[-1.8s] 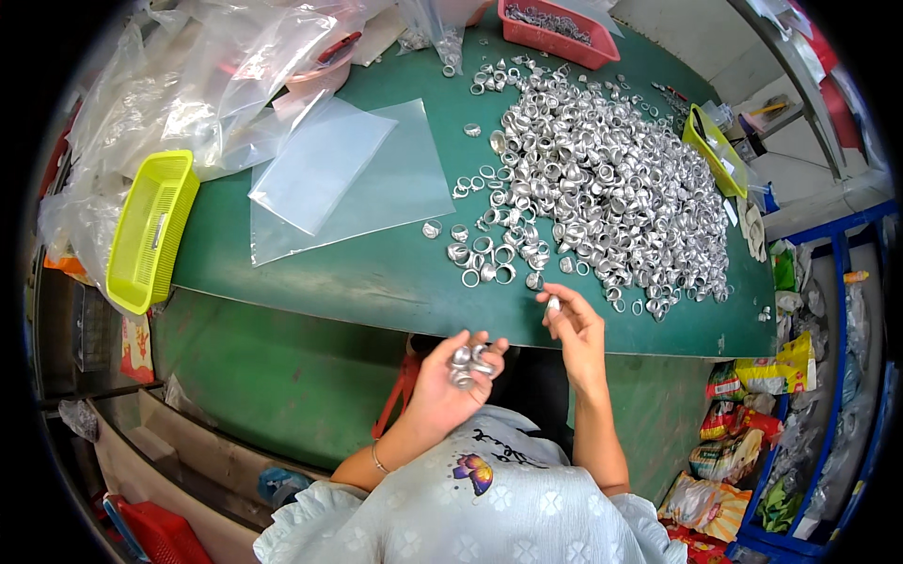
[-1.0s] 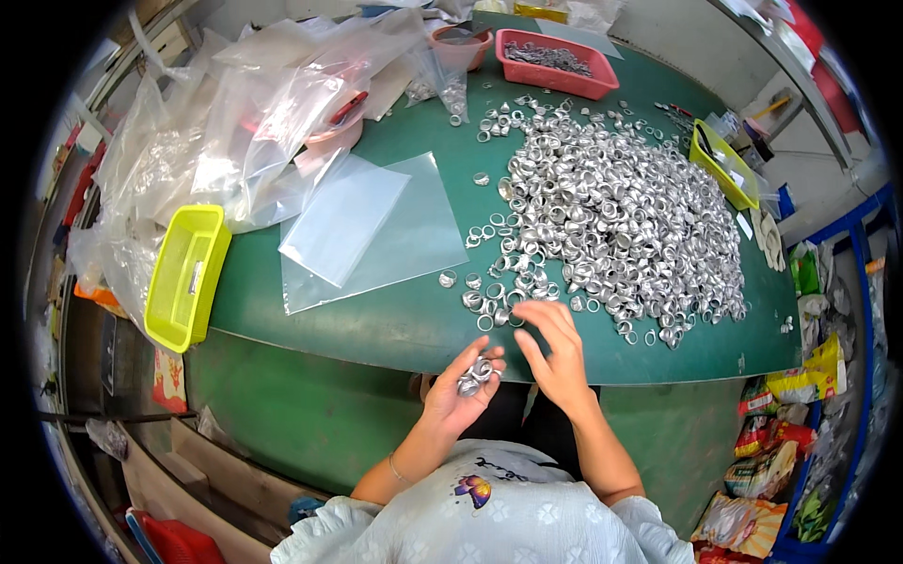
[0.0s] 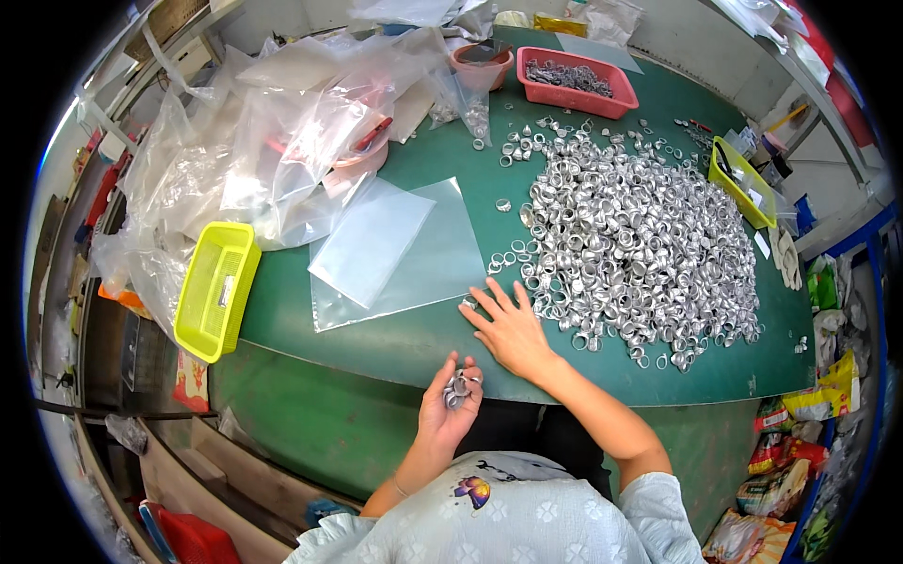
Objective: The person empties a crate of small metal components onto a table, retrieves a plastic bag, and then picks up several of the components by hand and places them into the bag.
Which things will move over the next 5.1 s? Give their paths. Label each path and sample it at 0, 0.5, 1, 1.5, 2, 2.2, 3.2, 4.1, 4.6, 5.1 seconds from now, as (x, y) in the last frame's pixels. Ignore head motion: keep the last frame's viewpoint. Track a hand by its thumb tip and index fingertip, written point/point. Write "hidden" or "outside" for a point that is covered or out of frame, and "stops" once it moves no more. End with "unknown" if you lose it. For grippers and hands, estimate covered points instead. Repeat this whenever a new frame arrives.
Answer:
small clear plastic bag: (371, 241) (371, 241) (371, 241) (367, 255) (427, 220) (442, 235) (439, 258) (440, 269) (436, 269) (427, 272)
handful of silver metal rings: (457, 389) (466, 360) (420, 361) (401, 363) (426, 361) (438, 362) (428, 361) (423, 360) (417, 368) (424, 380)
left hand: (447, 363)/(452, 356) (451, 335)/(461, 328) (407, 338)/(408, 328) (384, 340)/(391, 327) (413, 336)/(419, 319) (431, 339)/(441, 315) (413, 330)/(432, 326) (402, 333)/(437, 318) (397, 338)/(429, 324) (402, 345)/(440, 335)
right hand: (482, 334)/(468, 309) (514, 269)/(514, 249) (439, 288)/(438, 253) (404, 225)/(405, 225) (493, 144)/(495, 170) (496, 157)/(500, 184) (442, 348)/(429, 321) (465, 301)/(482, 314) (462, 315)/(465, 312) (453, 332)/(457, 328)

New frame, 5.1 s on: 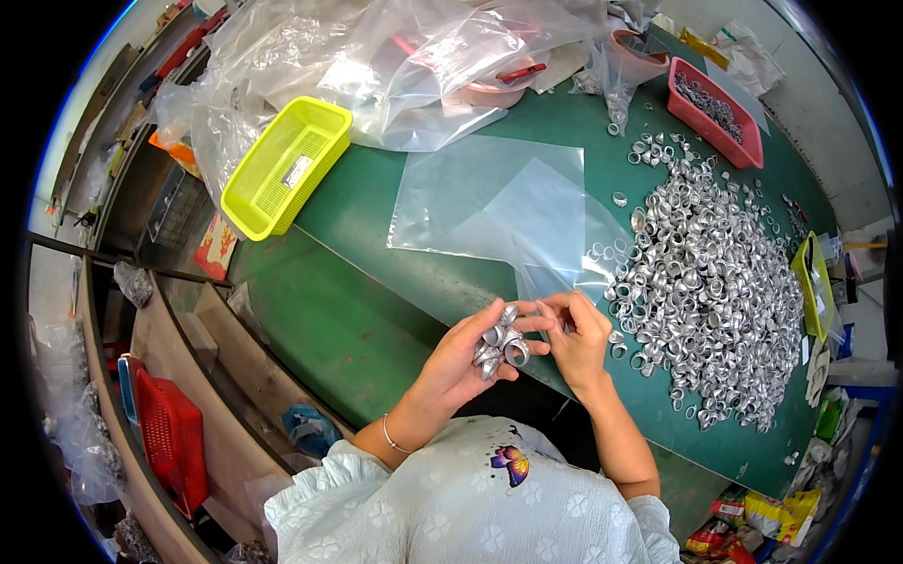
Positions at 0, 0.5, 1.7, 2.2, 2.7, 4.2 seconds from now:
small clear plastic bag: (547, 237) (550, 236) (528, 230) (528, 181) (524, 182) (528, 171)
handful of silver metal rings: (499, 344) (499, 339) hidden hidden hidden (606, 174)
left hand: (493, 300)/(533, 305) (492, 301)/(533, 294) (476, 263)/(480, 245) (504, 178)/(481, 140) (496, 245)/(516, 222) (519, 242)/(530, 223)
right hand: (543, 306)/(550, 305) (555, 298)/(560, 296) (485, 295)/(484, 284) (534, 220)/(539, 216) (578, 196)/(584, 197) (555, 222)/(560, 225)

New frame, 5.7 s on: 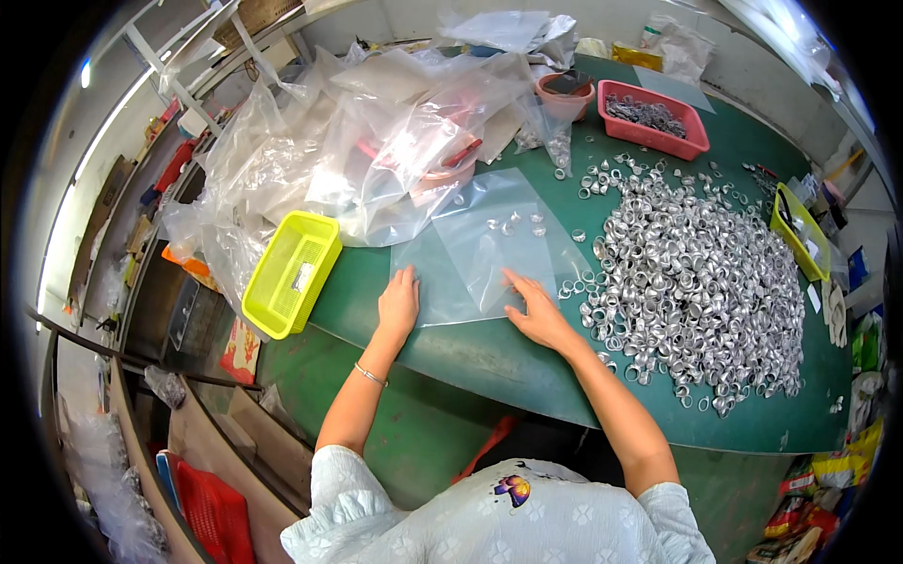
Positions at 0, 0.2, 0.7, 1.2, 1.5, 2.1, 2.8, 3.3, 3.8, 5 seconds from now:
small clear plastic bag: (505, 240) (504, 233) (494, 227) (509, 218) (501, 223) (507, 230) (520, 237) stops
handful of silver metal rings: (514, 224) (514, 224) (514, 224) (509, 220) (526, 229) (507, 268) (525, 231) stops
left hand: (417, 283)/(411, 276) (423, 281)/(422, 277) (505, 256)/(511, 252) (439, 237)/(440, 228) (454, 209)/(450, 202) (508, 285)/(507, 283) (507, 296)/(504, 284) (658, 410)/(670, 394) (684, 391)/(690, 386) (687, 408)/(700, 391)
right hand: (508, 309)/(505, 268) (499, 285)/(501, 258) (509, 254)/(499, 250) (567, 238)/(554, 219) (557, 239)/(554, 220) (503, 243)/(481, 251) (645, 406)/(642, 393) (705, 388)/(712, 385) (747, 402)/(744, 400) (752, 381)/(757, 383)

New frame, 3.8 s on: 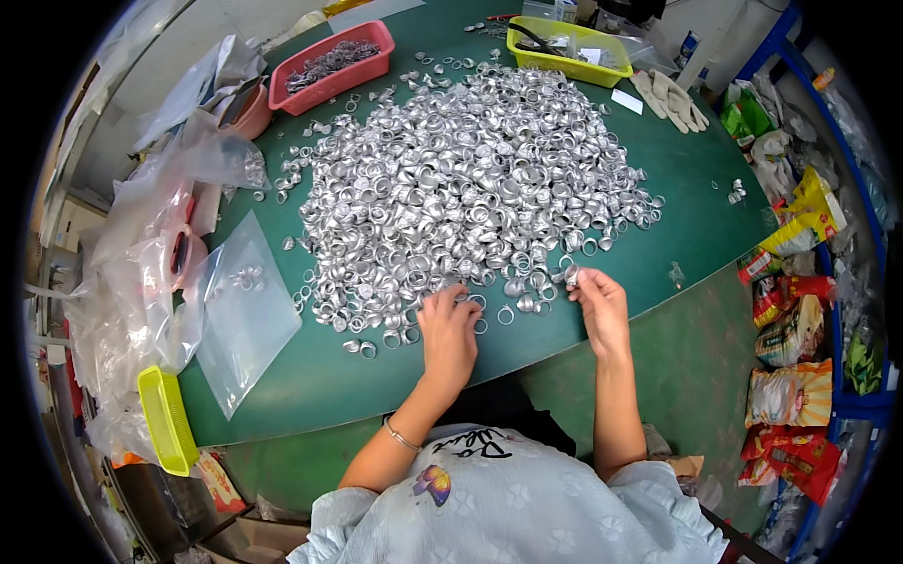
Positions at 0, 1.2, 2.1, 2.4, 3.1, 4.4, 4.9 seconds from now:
small bunch of silver metal rings: (574, 278) (586, 251) (603, 279) (598, 276) (586, 270) (473, 330) (479, 344)
left hand: (475, 317)/(476, 309) (491, 332)/(490, 308) (495, 322)/(494, 299) (497, 323)/(495, 300) (499, 320)/(496, 294) (474, 313)/(483, 298) (477, 313)/(495, 314)
right hand: (578, 275)/(573, 275) (575, 246)/(586, 243) (609, 257)/(598, 247) (532, 262)/(538, 249) (593, 237)/(578, 236) (574, 230)/(567, 232) (520, 220)/(523, 215)

